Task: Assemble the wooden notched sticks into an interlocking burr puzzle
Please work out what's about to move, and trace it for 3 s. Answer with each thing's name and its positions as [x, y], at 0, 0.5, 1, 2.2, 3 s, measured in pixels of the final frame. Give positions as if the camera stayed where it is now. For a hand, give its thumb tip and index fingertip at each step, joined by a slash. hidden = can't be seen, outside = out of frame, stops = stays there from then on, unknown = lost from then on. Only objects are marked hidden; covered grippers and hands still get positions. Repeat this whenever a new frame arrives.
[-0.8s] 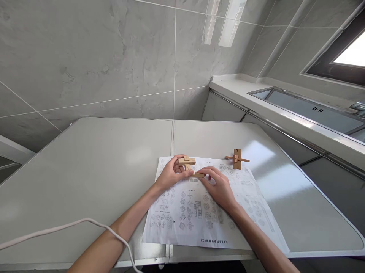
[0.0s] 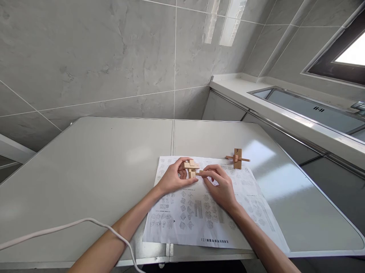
light wooden burr puzzle assembly: [190, 168] [192, 173] [192, 175] [194, 173] [196, 177]
left hand: [199, 180]/[193, 163] [201, 186]/[197, 166] [202, 189]/[199, 168] [201, 189]/[199, 166] [200, 192]/[203, 169]
right hand: [206, 175]/[199, 175] [204, 178]/[197, 178] [204, 178]/[197, 179] [201, 177]/[198, 175] [202, 178]/[209, 190]

